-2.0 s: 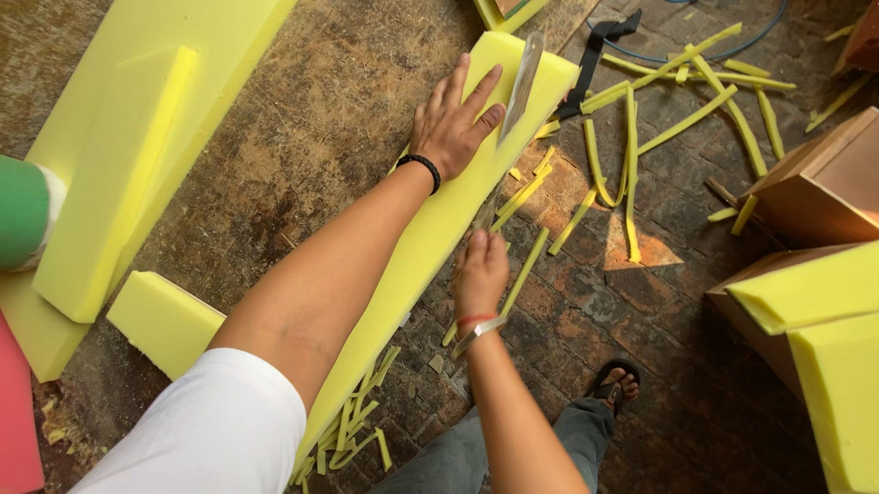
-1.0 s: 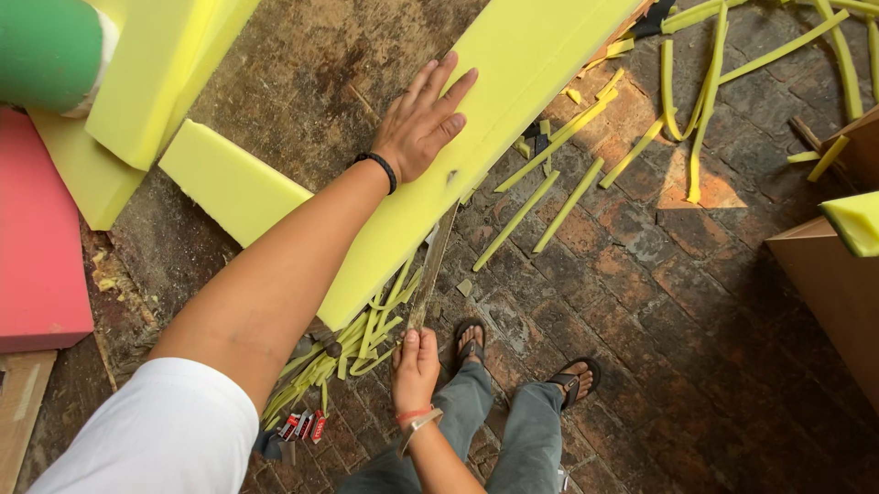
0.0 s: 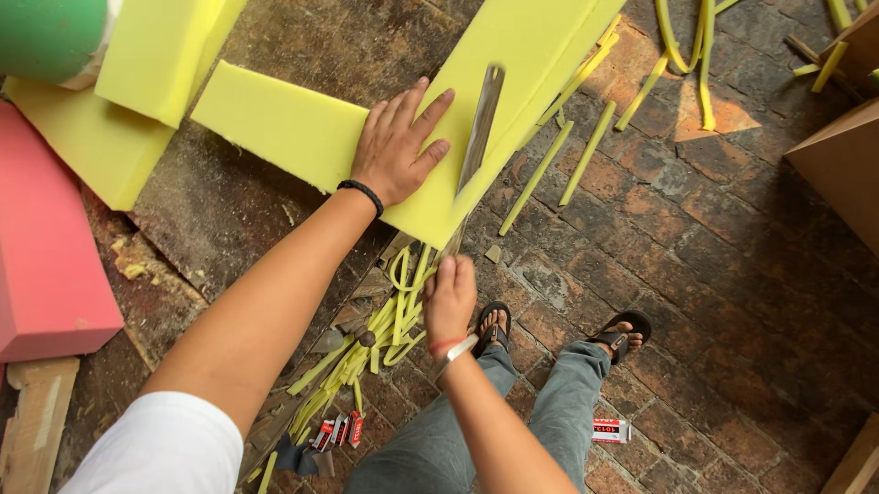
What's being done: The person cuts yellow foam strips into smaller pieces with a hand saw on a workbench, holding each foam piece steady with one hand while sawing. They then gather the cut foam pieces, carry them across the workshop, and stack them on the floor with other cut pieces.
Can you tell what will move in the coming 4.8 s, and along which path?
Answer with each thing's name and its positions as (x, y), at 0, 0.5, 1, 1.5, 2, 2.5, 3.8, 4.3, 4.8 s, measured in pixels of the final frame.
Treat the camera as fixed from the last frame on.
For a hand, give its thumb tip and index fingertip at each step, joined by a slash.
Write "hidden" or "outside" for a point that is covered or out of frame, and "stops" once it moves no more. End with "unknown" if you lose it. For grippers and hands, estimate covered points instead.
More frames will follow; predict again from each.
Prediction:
long metal saw blade: (472, 158) (559, 188) (624, 166) (638, 41) outside outside (492, 203) (506, 190) (758, 48)
L-shaped yellow foam piece: (467, 123) (485, 89) outside outside outside outside (530, 33) outside outside
left hand: (450, 142)/(450, 89) (433, 191)/(412, 98) (479, 131)/(413, 104) outside outside outside outside outside outside
right hand: (440, 277)/(432, 291) (489, 297)/(477, 302) (564, 255)/(555, 255) (612, 147)/(597, 157) outside/(584, 5) (564, 21)/(552, 39) (484, 267)/(478, 278) (499, 271)/(491, 284) (678, 158)/(660, 166)

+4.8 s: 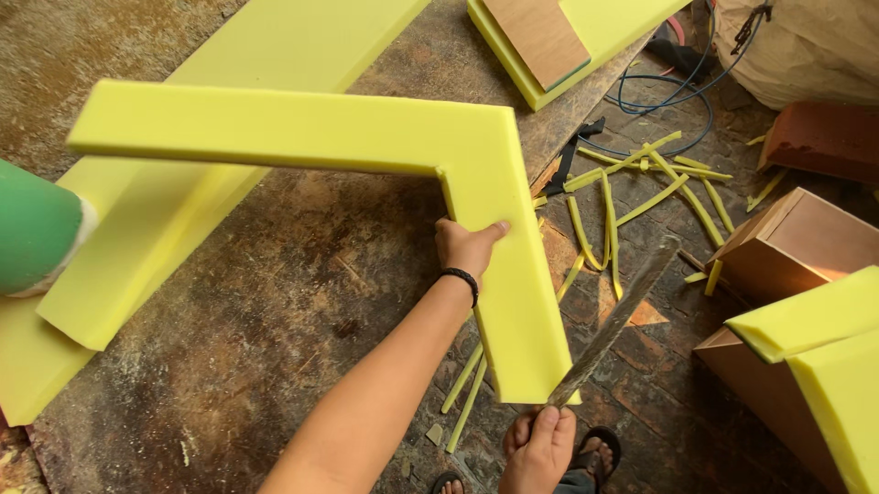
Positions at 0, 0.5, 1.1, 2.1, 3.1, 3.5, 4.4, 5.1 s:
long metal saw blade: (614, 321) (608, 140) (565, 198) (550, 278) (734, 196) (684, 207) (632, 171) (560, 191)
L-shaped yellow foam piece: (426, 137) (355, 205) (347, 203) (364, 200) (485, 215) (475, 224) stops
left hand: (501, 224)/(479, 225) (467, 211)/(408, 219) (517, 210)/(479, 173) (391, 208)/(369, 169) (488, 230)/(467, 188) (480, 235)/(459, 191) (487, 232)/(465, 187) (489, 229)/(469, 184)
right hand: (564, 406)/(551, 412) (601, 232)/(594, 245) (553, 278)/(545, 290) (523, 346)/(512, 355) (674, 273)/(659, 279) (625, 258)/(610, 263) (562, 254)/(553, 267) (524, 283)/(517, 290)

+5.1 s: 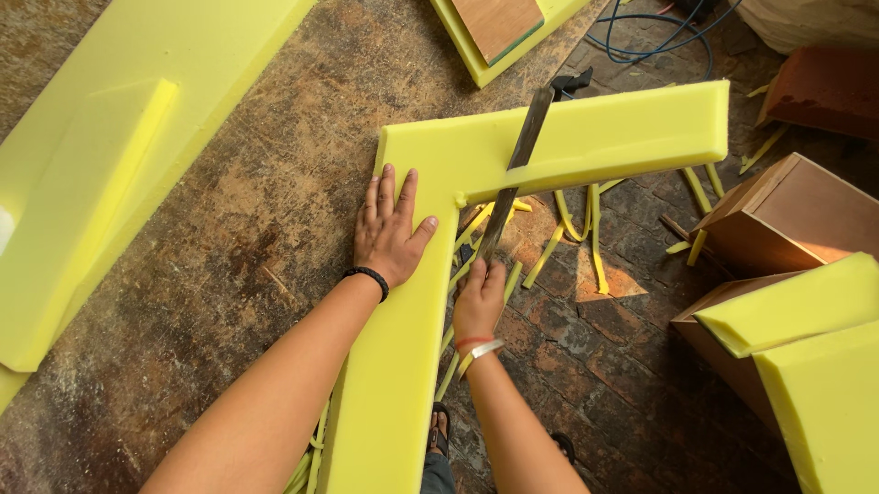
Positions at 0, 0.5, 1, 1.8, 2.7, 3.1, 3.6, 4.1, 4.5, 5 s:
long metal saw blade: (515, 170) (475, 192) (468, 228) (432, 287) (406, 235) (397, 261) (366, 414) (346, 475) outside (484, 415)
L-shaped yellow foam piece: (419, 220) (424, 213) (425, 191) (416, 212) (403, 169) (390, 238) (399, 237) (407, 235) (414, 234) (453, 194)
left hand: (432, 220)/(409, 168) (433, 219)/(410, 168) (432, 194)/(415, 142) (421, 156)/(415, 121) (361, 271)/(356, 230) (369, 248)/(369, 210) unknown
right hand: (474, 274)/(469, 281) (470, 290)/(467, 298) (475, 296)/(468, 304) (428, 354)/(421, 367) (401, 342)/(397, 359) (389, 377)/(384, 393) outside outside outside outside

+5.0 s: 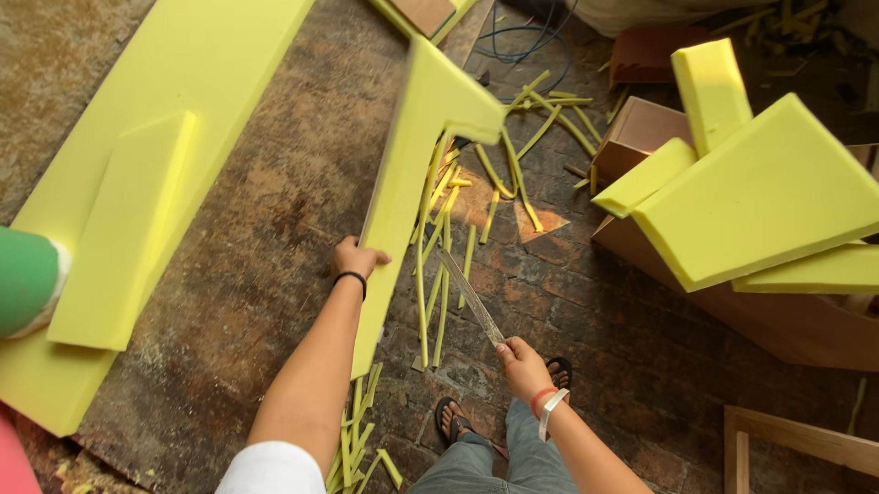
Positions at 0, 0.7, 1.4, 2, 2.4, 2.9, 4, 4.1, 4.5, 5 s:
long metal saw blade: (470, 295) (708, 244) outside outside (829, 169) (614, 39) outside outside outside (371, 47)
L-shaped yellow foam piece: (409, 158) (586, 103) (803, 216) (771, 220) (671, 235) stops
L-shaped printed plywood panel backed with foam: (423, 14) (423, 14) (423, 14) (423, 14) (423, 14) (423, 14) outside outside (375, 13) (309, 115)
left hand: (387, 258)/(369, 247) (505, 216)/(488, 203) (796, 283)/(774, 272) (748, 271)/(738, 273) (596, 218)/(600, 216) (427, 193)/(431, 190) (416, 33)/(368, 31) (412, 39)/(353, 41) (391, 80)/(328, 89) (322, 186)/(287, 197)
right hand: (508, 356)/(509, 364) (709, 317)/(696, 325) (878, 383)/(856, 384) outside/(867, 384) (813, 244)/(801, 252) (633, 111)/(625, 117) outside outside outside (426, 17)/(417, 19)

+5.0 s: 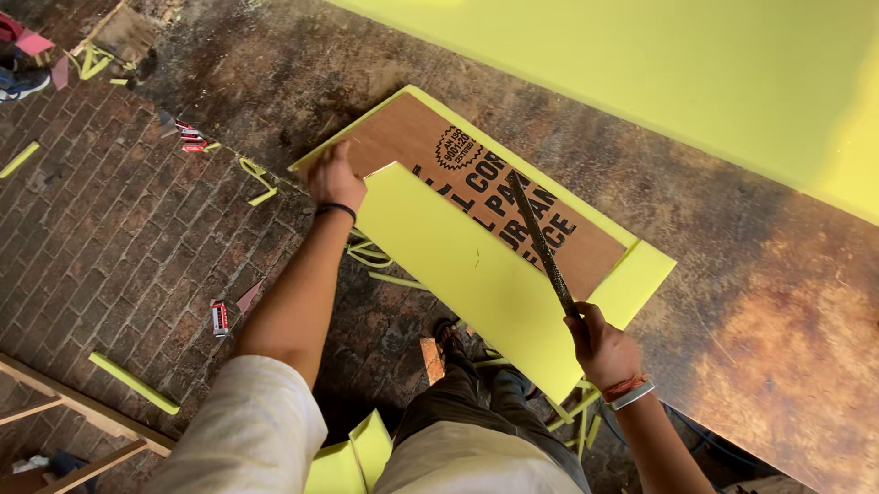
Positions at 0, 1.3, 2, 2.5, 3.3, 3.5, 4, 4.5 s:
long metal saw blade: (541, 243) (437, 190) (527, 274) (690, 380) (471, 208) (467, 227) (420, 266) (410, 272)
L-shaped printed plywood panel backed with foam: (467, 165) (447, 149) (458, 162) (458, 162) (479, 191) (499, 199) (531, 210) (529, 211)
left hand: (373, 179)/(359, 144) (460, 280)/(420, 206) (458, 281)/(417, 206) (456, 278)/(415, 205) (376, 195)/(357, 133) (396, 223)/(379, 163) (396, 264)/(440, 210) (390, 261)/(427, 229)
right hand: (570, 320)/(580, 307) (467, 227)/(457, 200) (573, 314)/(554, 289) (728, 411)/(700, 378) (464, 279)/(477, 253) (438, 296)/(459, 274) (374, 317)/(398, 302) (367, 316)/(388, 299)

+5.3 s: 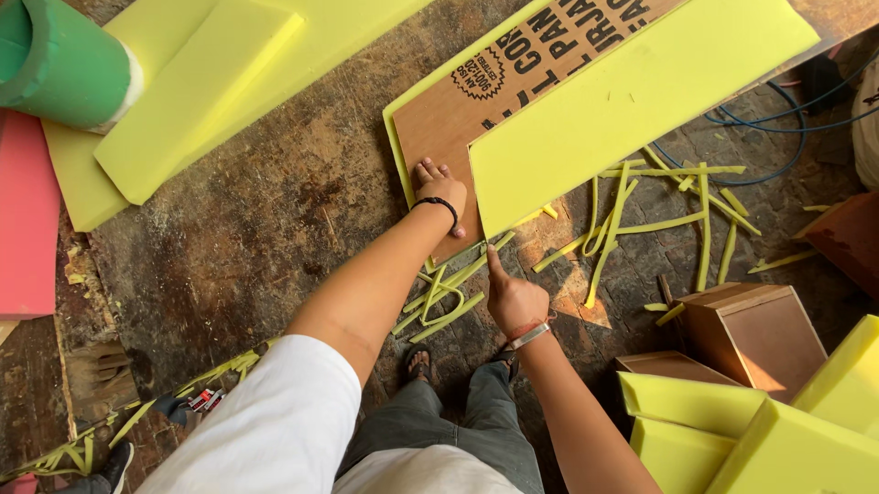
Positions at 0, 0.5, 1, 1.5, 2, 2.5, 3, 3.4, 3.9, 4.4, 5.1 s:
long metal saw blade: (481, 220) (593, 260) (660, 236) (596, 118) (833, 36) outside (427, 75) (301, 151) (274, 158) (538, 155) (590, 97)
L-shaped printed plywood panel backed with foam: (494, 75) (499, 76) (504, 76) (501, 83) (502, 87) (487, 86) (397, 184) (395, 176) (391, 178) (403, 194) (378, 172)
wide L-shaped yellow foam offcut: (632, 96) (632, 96) (632, 96) (643, 107) (868, 57) outside (789, 23) stops
left hand: (455, 240)/(444, 182) (464, 240)/(446, 170) (464, 234)/(451, 182) (465, 252)/(446, 182) (479, 182)/(461, 170) (508, 131)/(489, 53) (402, 207)/(343, 170) (407, 196)/(329, 188) (402, 202)/(327, 193) (399, 211)/(323, 197) (564, 208)/(539, 136)
right hand: (498, 302)/(497, 270) (591, 352)/(601, 316) (629, 309)/(652, 299) (581, 184)/(583, 186) (753, 133)/(748, 135) (822, 45)/(816, 45) (512, 110)/(506, 104) (361, 144)/(338, 138) (363, 159)/(330, 156) (607, 148)/(560, 143) (652, 157)/(644, 130)

